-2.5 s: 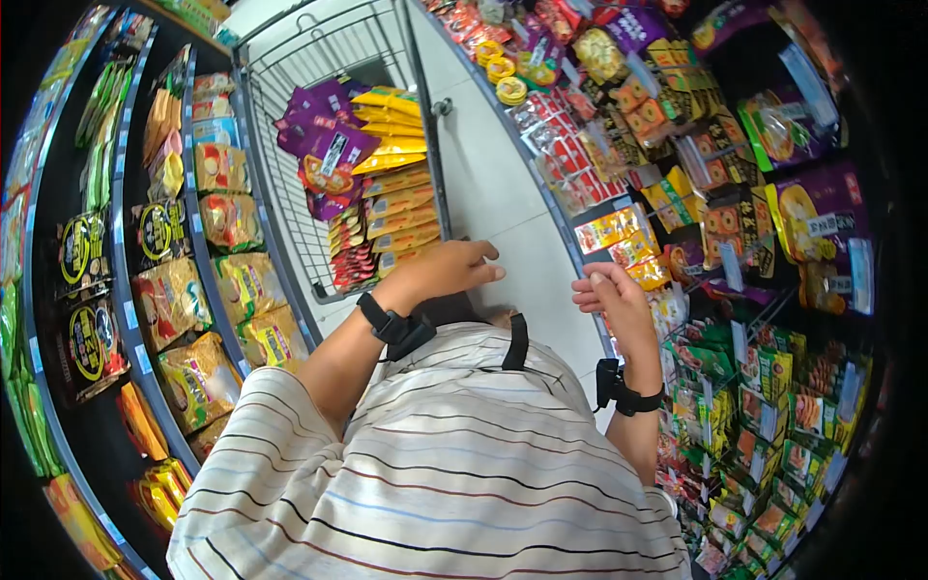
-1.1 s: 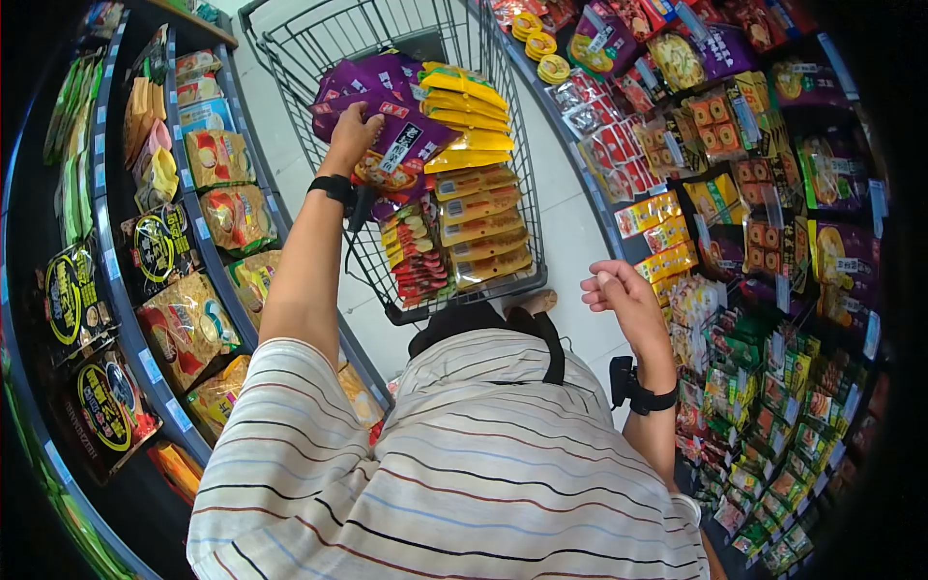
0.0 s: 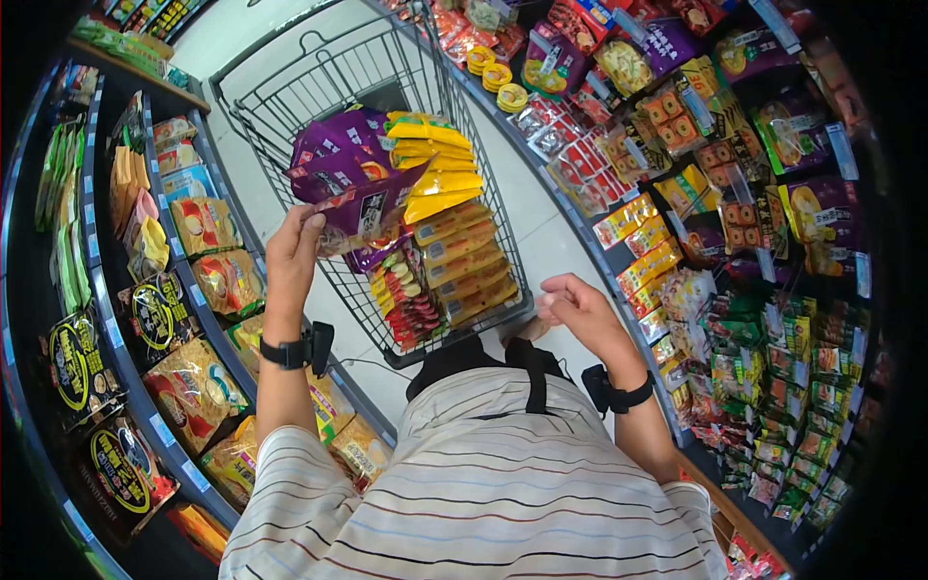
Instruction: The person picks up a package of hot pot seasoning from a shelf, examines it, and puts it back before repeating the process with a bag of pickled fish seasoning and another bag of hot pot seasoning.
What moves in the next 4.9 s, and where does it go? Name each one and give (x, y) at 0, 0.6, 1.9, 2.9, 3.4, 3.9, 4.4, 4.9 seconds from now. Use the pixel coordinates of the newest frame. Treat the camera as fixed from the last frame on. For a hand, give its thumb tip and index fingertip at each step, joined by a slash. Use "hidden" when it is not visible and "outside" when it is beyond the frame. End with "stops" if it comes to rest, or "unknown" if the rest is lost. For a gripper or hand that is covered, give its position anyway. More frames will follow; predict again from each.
purple pickled fish seasoning pouch: (365, 210) (620, 345) (734, 408) (746, 423) (749, 432) (749, 415) (749, 385) (744, 370)
left hand: (320, 219)/(322, 215) (494, 216)/(507, 197) (679, 371)/(674, 345) (695, 392)/(692, 368) (707, 398)/(702, 385) (708, 386)/(698, 376) (707, 360)/(697, 351) (702, 348)/(691, 339)
right hand: (549, 298)/(542, 291) (616, 319)/(584, 298) (713, 381)/(696, 359) (718, 402)/(709, 384) (727, 412)/(716, 400) (724, 410)/(712, 399) (728, 389)/(719, 380) (723, 378)/(713, 371)

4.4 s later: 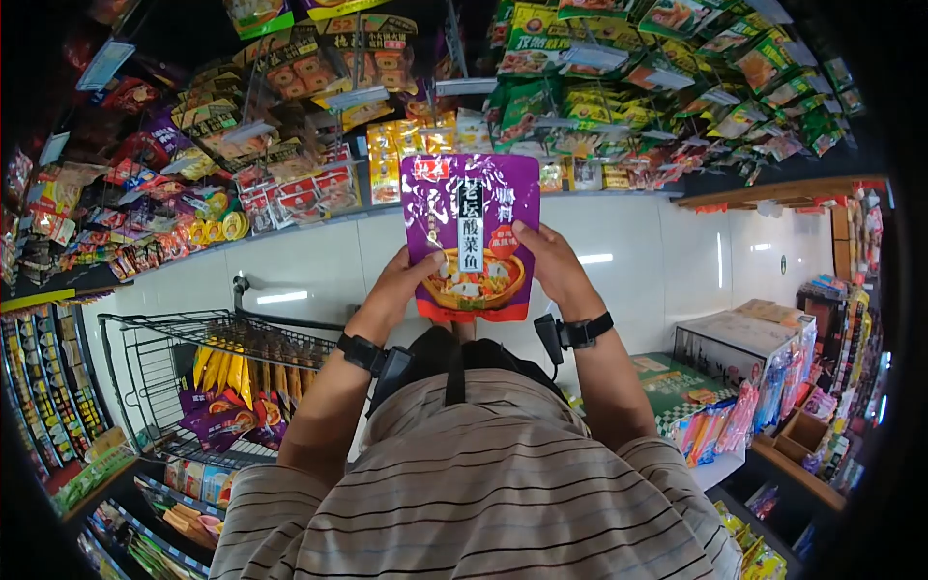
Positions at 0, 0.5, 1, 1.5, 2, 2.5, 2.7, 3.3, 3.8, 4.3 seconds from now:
purple pickled fish seasoning pouch: (470, 236) (463, 229) (464, 224) (465, 221) (470, 210) (454, 200) (445, 197) (423, 167) (423, 193) (423, 181)
left hand: (439, 254)/(439, 245) (431, 243)/(431, 237) (436, 233)/(435, 231) (443, 228)/(438, 228) (446, 222)/(442, 226) (430, 206)/(432, 213) (421, 204)/(421, 210) (432, 187)/(429, 183) (401, 198)/(407, 198) (420, 196)/(425, 202)
right hand: (518, 223)/(506, 225) (507, 216)/(497, 219) (503, 212)/(495, 215) (496, 207)/(489, 210) (495, 201)/(488, 204) (477, 191)/(474, 197) (467, 186)/(464, 192) (428, 210)/(427, 192) (458, 213)/(454, 201) (439, 221)/(443, 192)

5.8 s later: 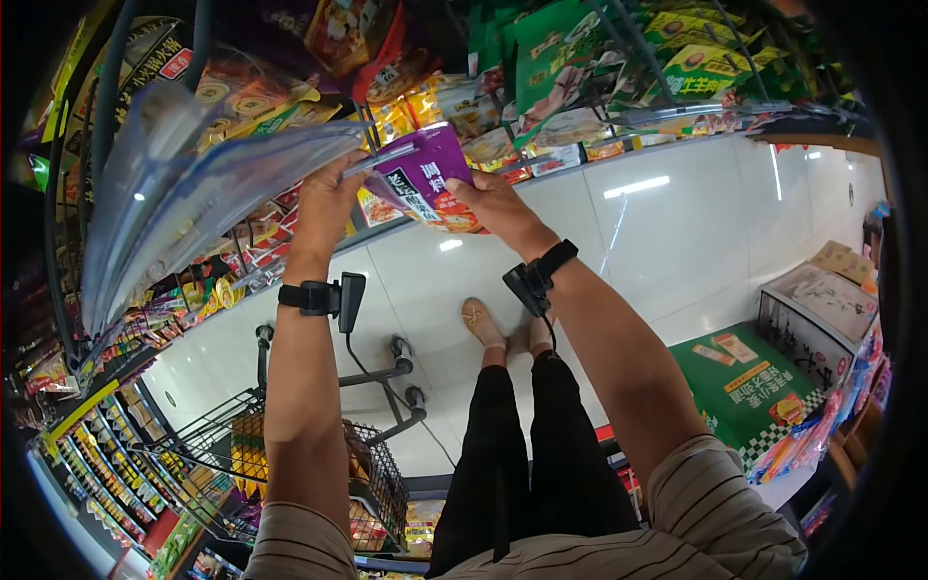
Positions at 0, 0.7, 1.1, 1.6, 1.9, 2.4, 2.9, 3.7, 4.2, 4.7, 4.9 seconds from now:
purple pickled fish seasoning pouch: (422, 181) (422, 167) (415, 165) (396, 119) (392, 95) (360, 102) stops
left hand: (368, 173)/(367, 161) (345, 161)/(343, 151) (351, 150)/(348, 142) (338, 106)/(338, 104) (324, 85)/(318, 90) (323, 189)/(318, 172) (333, 466)/(332, 456) (294, 534)/(296, 528) (259, 538)/(252, 535) (265, 535)/(264, 534) (272, 558)/(269, 558)
right hand: (449, 183)/(443, 190) (447, 167)/(436, 169) (446, 159)/(436, 163) (456, 200)/(463, 184) (476, 240)/(479, 228) (554, 313)/(540, 316) (573, 352)/(559, 353) (324, 523)/(334, 513) (294, 544)/(303, 536) (303, 555)/(311, 546) (299, 563)/(305, 553)

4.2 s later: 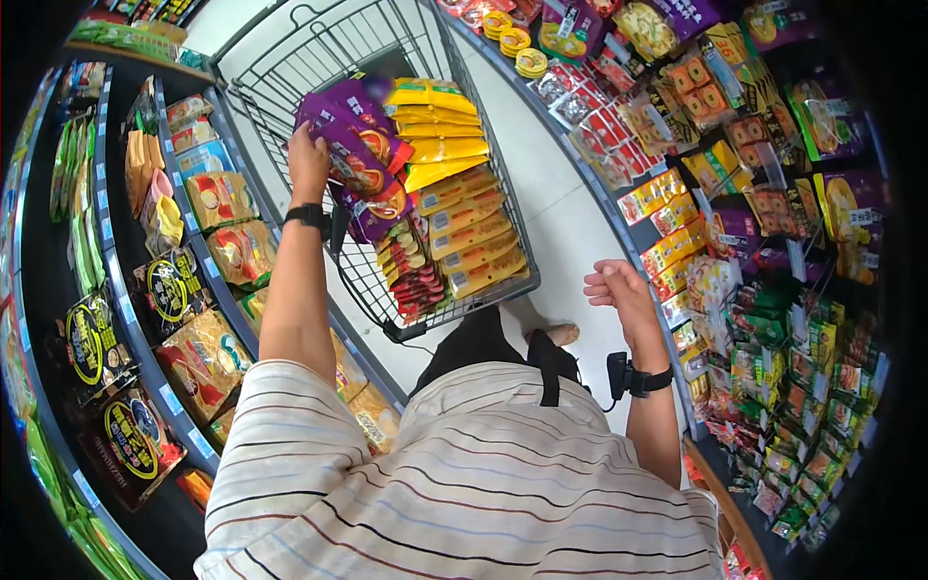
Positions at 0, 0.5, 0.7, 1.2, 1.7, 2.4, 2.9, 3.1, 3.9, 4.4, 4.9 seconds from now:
purple pickled fish seasoning pouch: (349, 149) (353, 147) (348, 144) (397, 204) (528, 212) (686, 221) (713, 253) (733, 274) (740, 333) (752, 365) (729, 365)
left hand: (319, 138)/(309, 124) (328, 147)/(327, 144) (323, 172)/(324, 167) (332, 194)/(332, 178) (639, 175)/(655, 136) (666, 286)/(657, 251) (698, 295)/(694, 270) (722, 300)/(714, 292) (737, 367)/(735, 363) (757, 414)/(745, 419) (730, 365)/(721, 365)
right hand: (608, 268)/(596, 268) (590, 278)/(577, 277) (575, 275)/(565, 272) (461, 276)/(469, 197) (616, 257)/(583, 236) (759, 292)/(739, 265) (781, 341)/(764, 309) (789, 361)/(776, 331) (777, 434)/(784, 402) (769, 447)/(773, 423) (779, 426)/(769, 409)

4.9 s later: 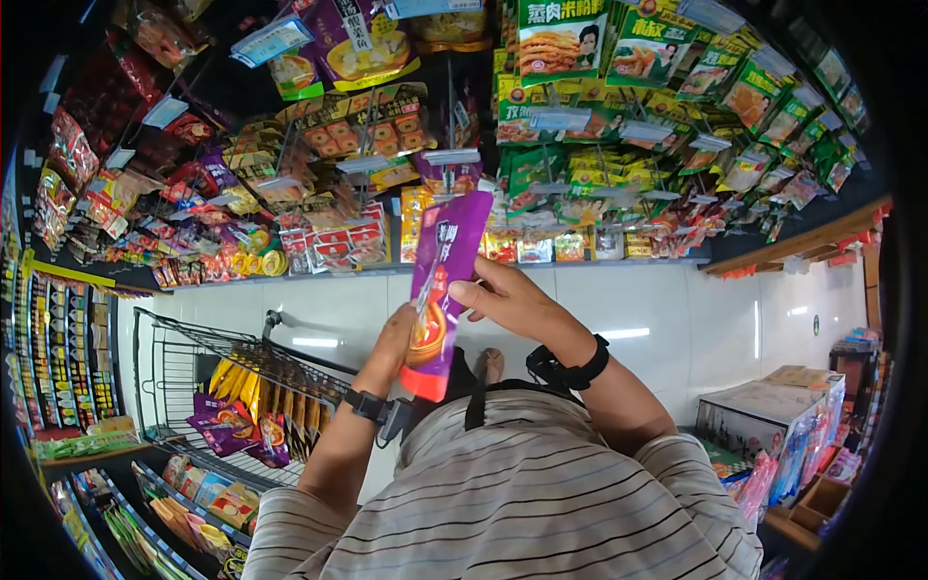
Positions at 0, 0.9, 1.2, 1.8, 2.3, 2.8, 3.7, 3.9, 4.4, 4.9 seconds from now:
purple pickled fish seasoning pouch: (441, 293) (456, 273) (450, 270) (456, 274) (452, 266) (457, 243) (457, 228) (454, 229) (449, 215) (449, 183)
left hand: (415, 305)/(430, 306) (429, 252)/(433, 262) (423, 249)/(426, 260) (428, 255)/(433, 267) (426, 246)/(431, 256) (428, 233)/(431, 239) (427, 215)/(431, 222) (425, 213)/(429, 222) (424, 195)/(422, 203) (421, 216)/(416, 218)
right hand: (452, 283)/(449, 283) (484, 261)/(482, 265) (478, 260)/(476, 262) (483, 263)/(481, 268) (476, 254)/(474, 258) (479, 234)/(481, 240) (478, 223)/(480, 225) (475, 223)/(481, 225) (472, 217)/(482, 216) (482, 253)/(480, 259)

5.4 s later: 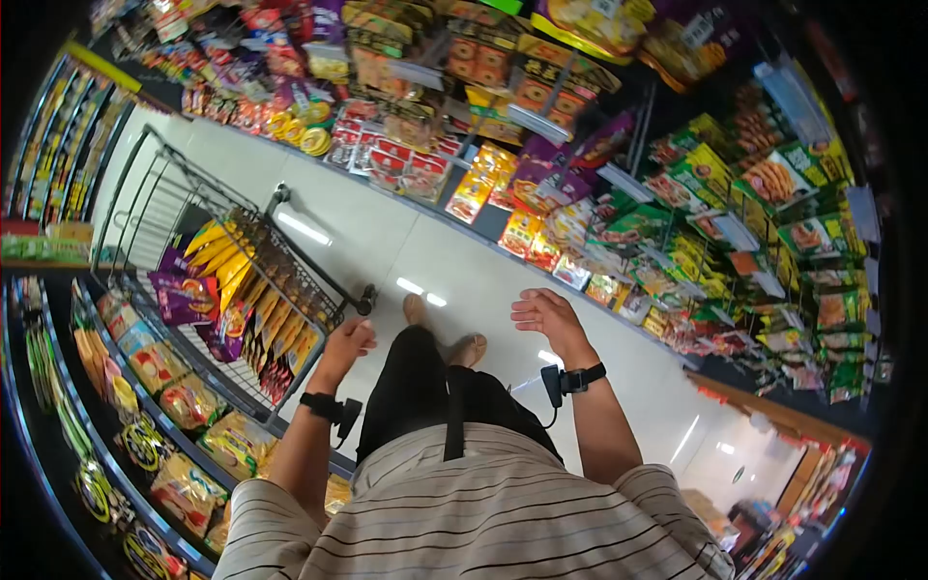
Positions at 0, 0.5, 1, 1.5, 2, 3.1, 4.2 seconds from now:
yellow hot pot seasoning bag: (202, 235) (202, 235) (202, 235) (202, 235) (200, 232) (130, 293) (218, 284)
left hand: (366, 322)/(371, 326) (243, 332)/(252, 336) (210, 330)/(218, 333) (201, 301)/(209, 303) (186, 252)/(189, 239) (87, 287)/(96, 281) (157, 282)/(185, 271)
right hand: (534, 292)/(523, 297) (396, 283)/(393, 288) (300, 312)/(306, 316) (294, 314)/(300, 318) (308, 314)/(312, 319) (172, 312)/(175, 264) (227, 322)/(233, 302)

